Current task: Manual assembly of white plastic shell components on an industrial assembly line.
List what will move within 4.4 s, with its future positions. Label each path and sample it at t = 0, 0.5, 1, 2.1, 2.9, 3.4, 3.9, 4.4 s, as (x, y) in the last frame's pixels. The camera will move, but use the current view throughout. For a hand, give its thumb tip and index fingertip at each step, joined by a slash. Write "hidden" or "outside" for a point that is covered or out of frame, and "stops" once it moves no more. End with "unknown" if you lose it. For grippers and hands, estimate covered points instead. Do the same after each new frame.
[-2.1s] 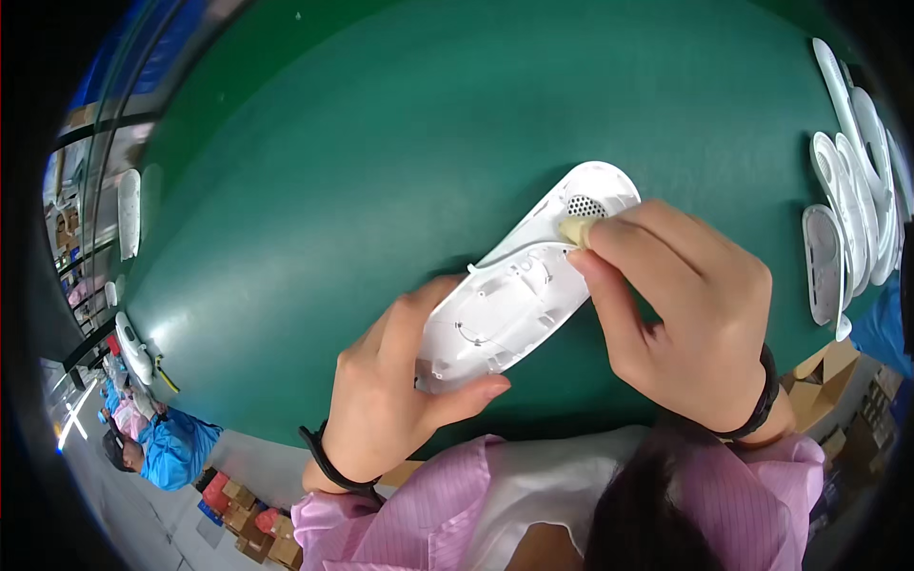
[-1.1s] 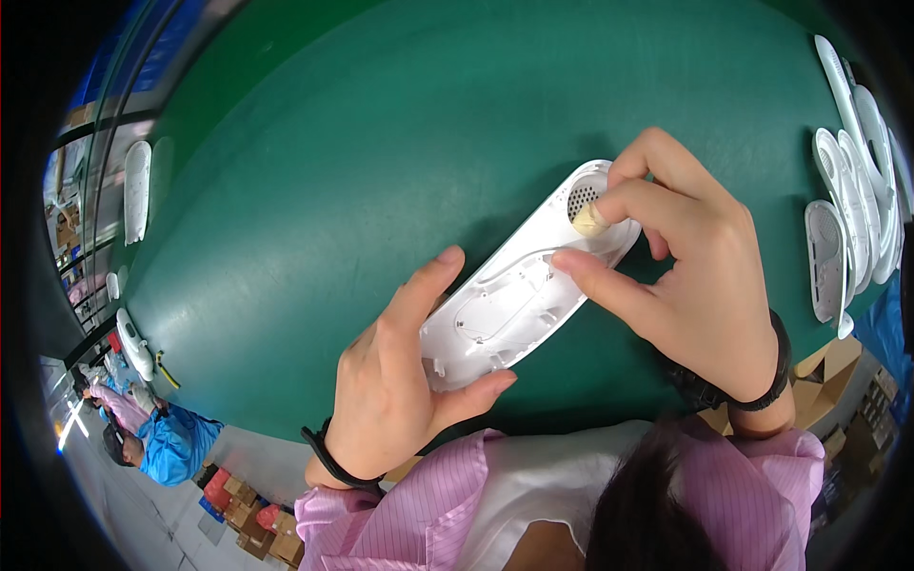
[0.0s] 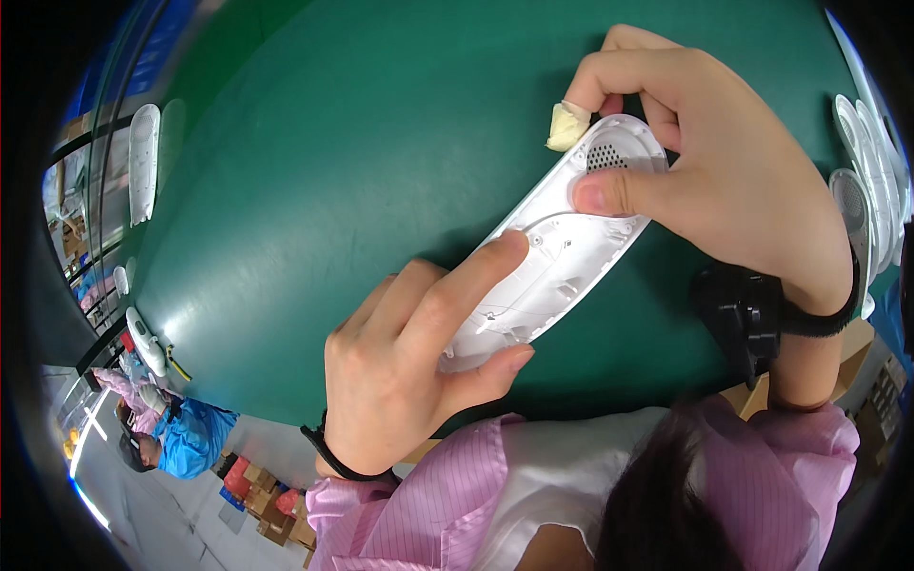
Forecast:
white curved shell with grille: (550, 250) (496, 268) (450, 269) (365, 297) (274, 294) hidden hidden hidden
white curved shell with grille: (143, 164) (143, 164) (143, 164) (143, 164) (143, 164) (143, 164) (143, 141) (131, 138)
white ring bracket with pointed tail: (571, 193) (527, 200) (444, 208) (338, 256) (287, 264) hidden hidden hidden
left hand: (527, 353)/(475, 251) (480, 366)/(413, 253) (431, 367)/(372, 258) (351, 364)/(265, 292) (291, 349)/(226, 286) (173, 103)/(116, 88) (133, 170)/(138, 165) (122, 178)/(130, 177)
right hand: (589, 205)/(592, 131) (539, 243)/(553, 139) (494, 282)/(448, 234) (364, 277)/(372, 266) (400, 424)/(354, 339) (796, 383)/(782, 383) (680, 279)/(685, 277) (673, 277)/(673, 274)

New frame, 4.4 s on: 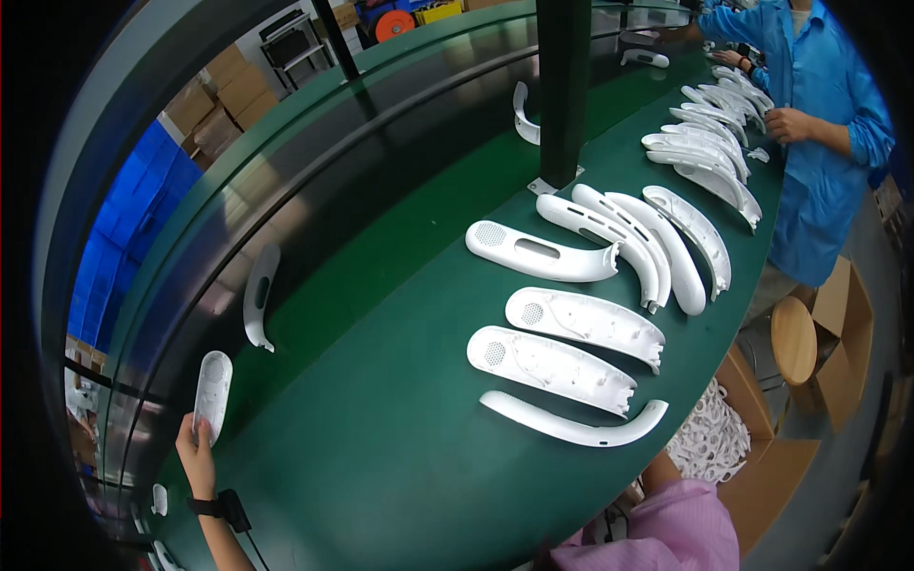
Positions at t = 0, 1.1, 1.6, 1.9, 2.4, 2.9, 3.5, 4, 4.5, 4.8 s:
white curved shell with grille: (211, 398) (235, 436) (247, 438) (229, 452) (257, 480) (294, 489) (298, 493) (293, 497) (293, 502) (289, 504)
white curved shell with grille: (571, 427) (571, 427) (571, 427) (571, 427) (571, 427) (571, 427) (571, 427) (571, 427) (571, 427) (555, 394)
bunch of white plastic ring brackets: hidden hidden hidden (687, 430) (766, 415) (849, 272) (384, 423) (360, 447) (376, 442) (376, 442)
white ring bracket with pointed tail: hidden hidden hidden hidden hidden hidden hidden (348, 382) (367, 406) (413, 407)
left hand: (202, 419)/(204, 421) (228, 457)/(230, 467) (239, 458)/(240, 467) (226, 473)/(228, 482) (245, 499)/(244, 504) (270, 505)/(267, 503) (271, 508)/(270, 504) (266, 510)/(264, 509) (264, 512)/(264, 510) (265, 515)/(257, 505)
right hand: (651, 424)/(655, 421) (646, 414)/(643, 414) (659, 400)/(653, 401) (682, 427)/(680, 427) (764, 422)/(767, 415) (856, 268)/(846, 256) (370, 444)/(362, 410) (350, 478)/(358, 386) (371, 438)/(377, 424) (552, 416)/(540, 380)

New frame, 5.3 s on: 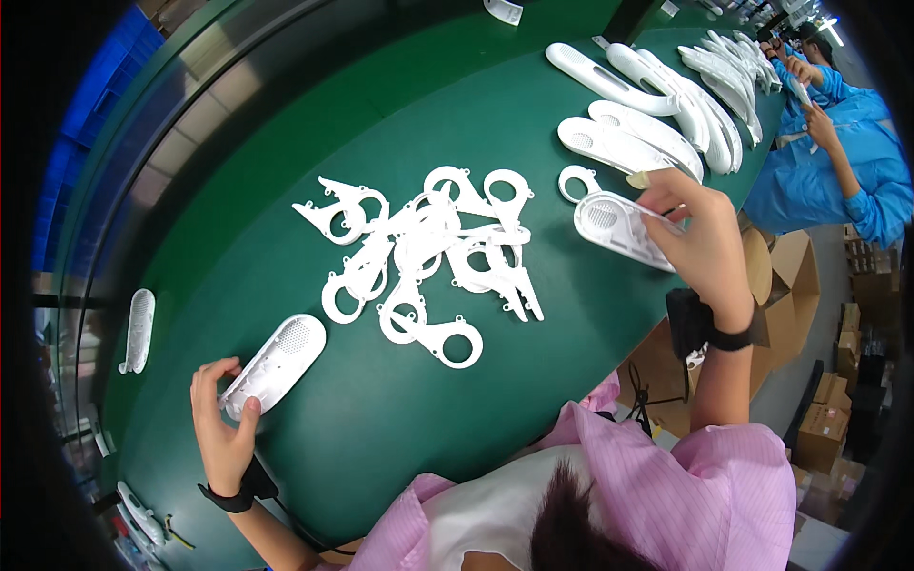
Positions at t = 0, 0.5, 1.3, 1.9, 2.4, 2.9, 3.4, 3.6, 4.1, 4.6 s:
white curved shell with grille: (274, 367) (252, 350) (257, 361) stops
white curved shell with grille: (626, 231) (340, 434) (395, 312) (414, 269) (416, 275) (452, 290) (427, 281) (421, 282) (440, 316) (462, 329)
white ring bracket with pointed tail: (607, 220) (299, 430) hidden hidden hidden hidden (426, 258) (413, 251) (426, 275) (449, 276)
left hand: (252, 399)/(232, 368) (358, 487)/(310, 365) (479, 350)/(372, 289) (489, 324)/(442, 289) (485, 321)/(426, 264) (511, 338)/(430, 271) (469, 333)/(449, 277) (436, 319)/(456, 285) (431, 346)/(469, 312) (439, 335)/(484, 336)
right hand: (651, 218)/(644, 181) (349, 407)/(318, 351) (490, 282)/(462, 198) (500, 305)/(466, 187) (477, 291)/(456, 204) (474, 307)/(445, 241) (461, 293)/(470, 225) (469, 283)/(466, 210) (459, 299)/(443, 240) (478, 303)/(481, 257)

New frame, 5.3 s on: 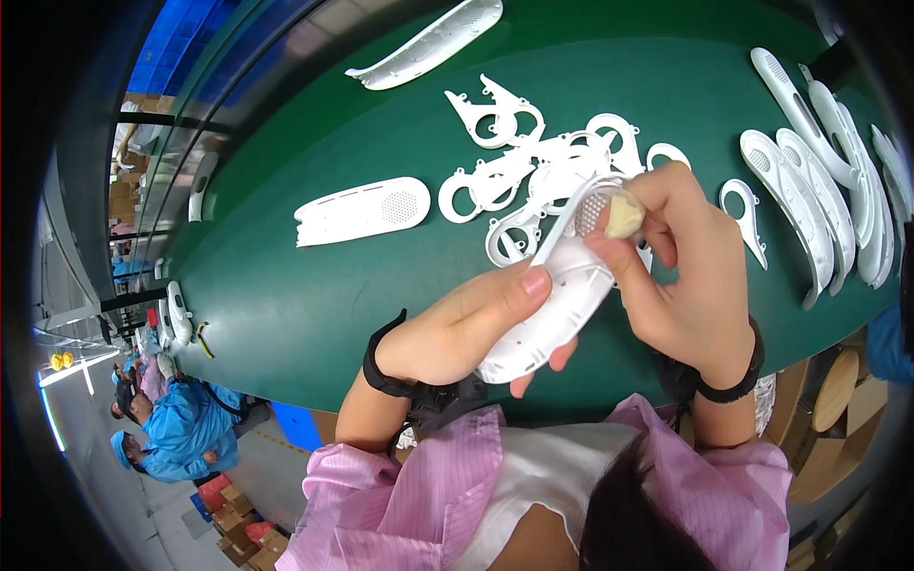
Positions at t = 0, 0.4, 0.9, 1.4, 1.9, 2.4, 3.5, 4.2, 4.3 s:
white curved shell with grille: (557, 288) (558, 282) (550, 284) (564, 271) (559, 280) (550, 295) (556, 277) (498, 260) (506, 261)
white ring bracket with pointed tail: (583, 218) (575, 209) (569, 204) (568, 198) (562, 218) hidden (570, 222) (465, 213) (469, 213)
left hand: (530, 250)/(568, 322) (534, 243)/(574, 297) (518, 237)/(564, 306) (531, 241)/(576, 292) (520, 276)/(570, 285) (539, 266)/(580, 298) (530, 287)/(566, 259) (432, 256)/(520, 245) (436, 257)/(522, 245)
right hand: (590, 252)/(614, 226) (596, 251)/(613, 230) (589, 253)/(590, 226) (570, 273)/(565, 237) (590, 201)/(559, 121) (591, 233)/(559, 153) (638, 196)/(575, 124) (489, 263)/(465, 182) (493, 261)/(471, 180)

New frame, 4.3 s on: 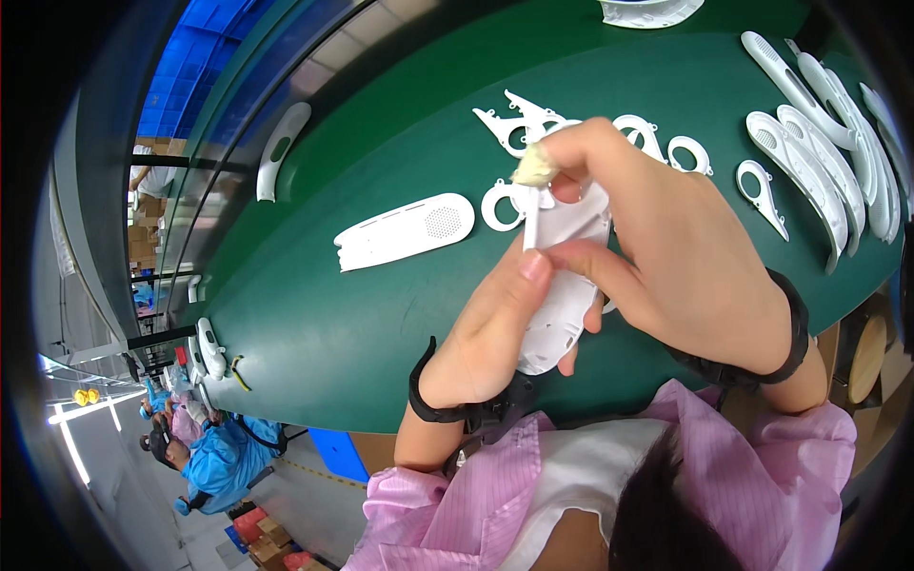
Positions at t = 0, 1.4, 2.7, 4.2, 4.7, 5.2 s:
white curved shell with grille: (560, 257) (470, 318) stops
white curved shell with dark oval panel: (281, 148) (281, 148) (281, 148) (302, 378) (337, 463) (310, 503)
white ring bracket with pointed tail: (543, 200) (411, 307) (353, 260) hidden hidden (429, 403)
left hand: (521, 239)/(583, 232) (381, 303)/(380, 256) (266, 220)/(247, 205) (317, 397)/(302, 404) (347, 476)/(354, 474) (292, 503)/(295, 497)
right hand: (569, 241)/(551, 165) (411, 248)/(335, 195) (410, 398)/(382, 395) unknown

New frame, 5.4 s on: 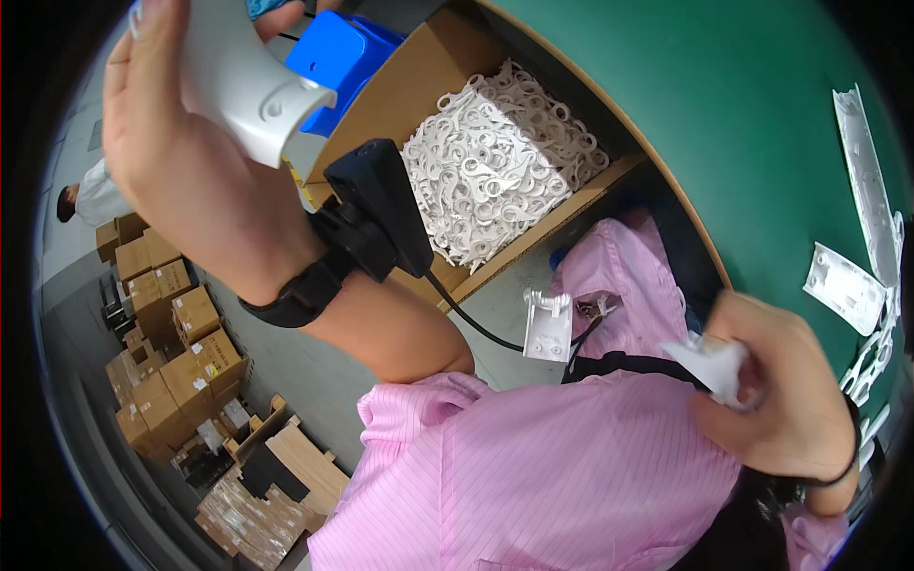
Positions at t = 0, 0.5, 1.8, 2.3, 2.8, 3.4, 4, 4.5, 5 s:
white curved shell with dark oval panel: (243, 79) (209, 33) (802, 18) stops
white curved shell with grille: (548, 325) (557, 274) (814, 401) (841, 396) (861, 406) (861, 406) (850, 394) (854, 384) (861, 381)
white ring bracket with pointed tail: (710, 365) (555, 305) hidden (824, 437) (840, 433) (825, 422) (830, 381) (832, 377) (851, 401)
right hand: (712, 420)/(715, 342) (577, 323)/(564, 301) unknown

